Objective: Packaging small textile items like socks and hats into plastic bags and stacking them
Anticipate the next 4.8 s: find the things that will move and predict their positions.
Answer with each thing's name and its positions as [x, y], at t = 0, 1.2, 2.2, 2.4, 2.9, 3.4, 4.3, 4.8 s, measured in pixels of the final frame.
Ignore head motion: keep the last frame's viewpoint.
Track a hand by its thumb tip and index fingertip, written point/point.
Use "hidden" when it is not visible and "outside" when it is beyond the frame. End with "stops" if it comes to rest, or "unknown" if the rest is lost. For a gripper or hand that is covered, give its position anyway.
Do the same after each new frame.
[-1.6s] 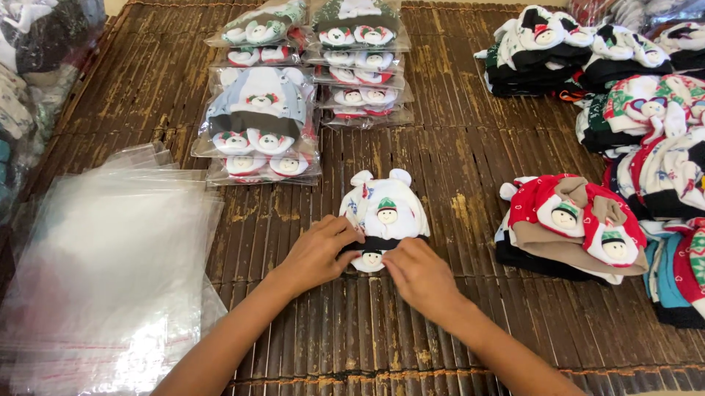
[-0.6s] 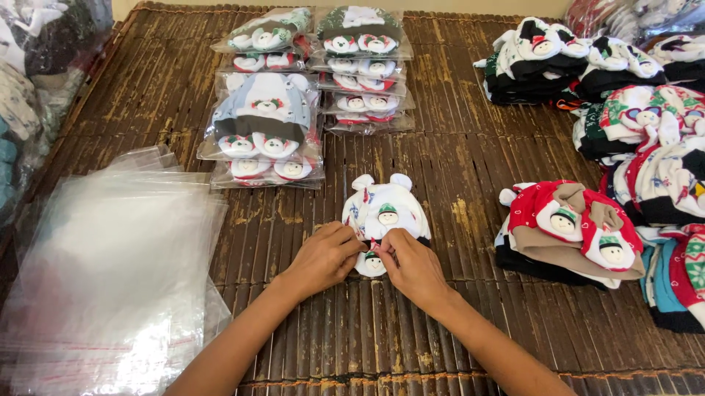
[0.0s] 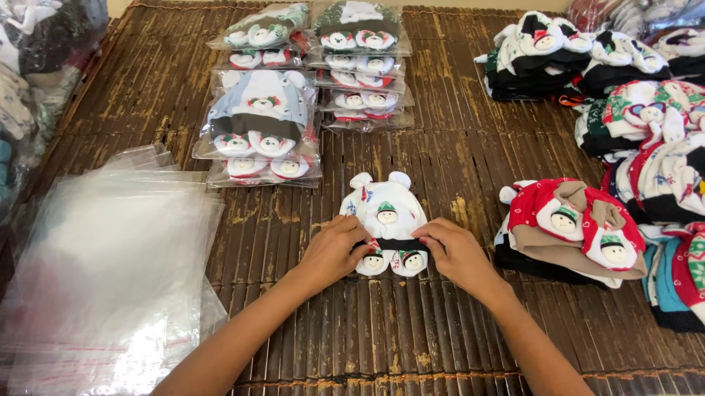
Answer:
left hand: [367, 249]/[365, 244] [361, 247]/[362, 242] [365, 246]/[367, 246] [354, 246]/[362, 238] [334, 238]/[344, 240] [359, 244]/[371, 237] [184, 283]/[180, 263] [117, 275]/[128, 272]
right hand: [427, 241]/[415, 239] [412, 243]/[409, 240] [409, 248]/[416, 249] [417, 239]/[419, 238] [404, 228]/[395, 225] [403, 258]/[400, 245] [427, 238]/[424, 232] [429, 240]/[422, 235]

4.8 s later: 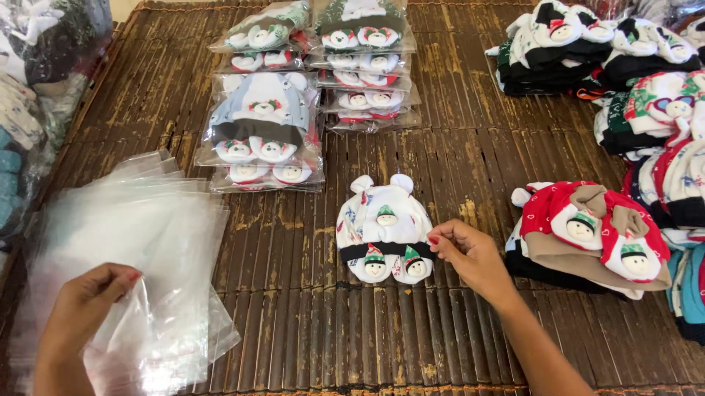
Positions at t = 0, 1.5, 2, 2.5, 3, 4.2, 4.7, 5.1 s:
white snowman baby hat and booties set: [384, 229] [382, 229] [382, 229] [378, 233] [410, 273] [407, 280] [407, 309] [408, 294]
clear plastic bag: [127, 284] [316, 236] [359, 204] [340, 224] [328, 207] [385, 195] [373, 197] [370, 199]
left hand: [129, 279]/[139, 276] [383, 304]/[365, 246] [349, 267]/[357, 244] [343, 267]/[340, 263] [315, 195]/[331, 164] [386, 232]/[404, 217] [387, 244]/[391, 239] [389, 243]/[398, 237]
right hand: [437, 244]/[430, 239] [367, 243]/[364, 226] [433, 220]/[417, 207] [387, 227]/[401, 215] [414, 275]/[414, 246] [394, 282]/[399, 238] [421, 308]/[410, 271] [413, 268]/[435, 246]

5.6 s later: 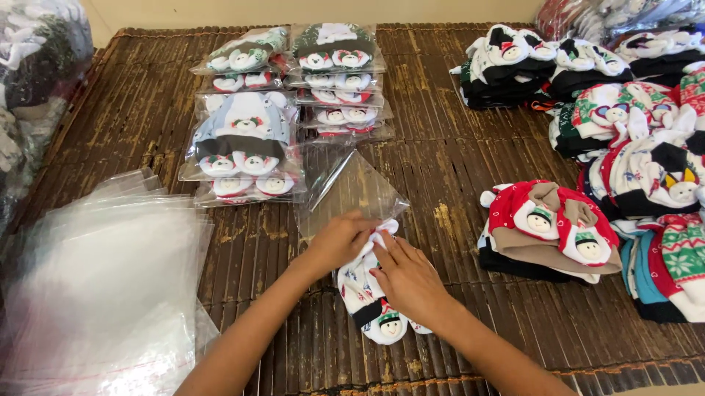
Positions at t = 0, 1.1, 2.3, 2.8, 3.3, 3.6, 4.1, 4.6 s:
white snowman baby hat and booties set: [377, 284] [383, 277] [392, 240] [385, 230] [385, 227] [387, 227] [405, 238] [398, 246]
clear plastic bag: [348, 200] [361, 201] [364, 205] [365, 209] [365, 206] [365, 207] [387, 219] [384, 232]
left hand: [368, 234]/[378, 229] [377, 251]/[385, 226] [386, 247]/[402, 220] [395, 230]/[394, 207] [392, 231]/[391, 197] [390, 227]/[395, 201] [440, 269]/[444, 239] [431, 294]/[445, 264]
right hand: [375, 271]/[377, 246] [400, 288]/[391, 267] [417, 231]/[429, 221] [430, 229]/[427, 226] [379, 236]/[401, 217] [396, 238]/[405, 227] [438, 262]/[439, 248] [434, 293]/[431, 272]

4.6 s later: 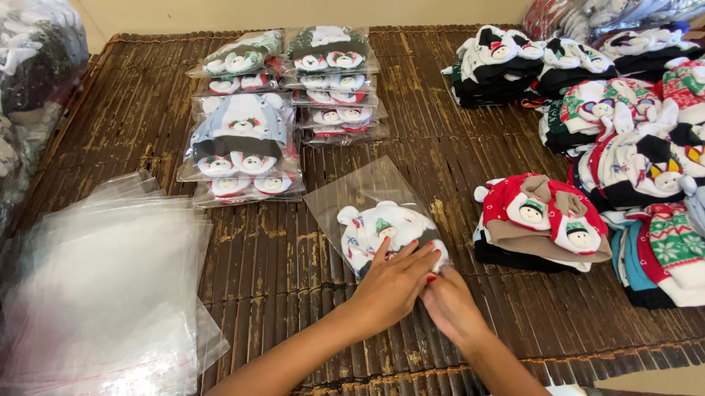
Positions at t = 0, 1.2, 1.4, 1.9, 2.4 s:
white snowman baby hat and booties set: [390, 239] [379, 224] [379, 221] [382, 212] [371, 212]
clear plastic bag: [377, 225] [381, 234] [382, 232] [389, 233] [373, 235]
left hand: [422, 284]/[436, 255] [425, 289]/[440, 271] [423, 294]/[435, 275] [333, 259]/[341, 267] [323, 248]/[323, 250]
right hand: [426, 285]/[423, 264] [375, 257]/[372, 228] [374, 256]/[370, 225] [490, 286]/[474, 298] [433, 262]/[430, 269]

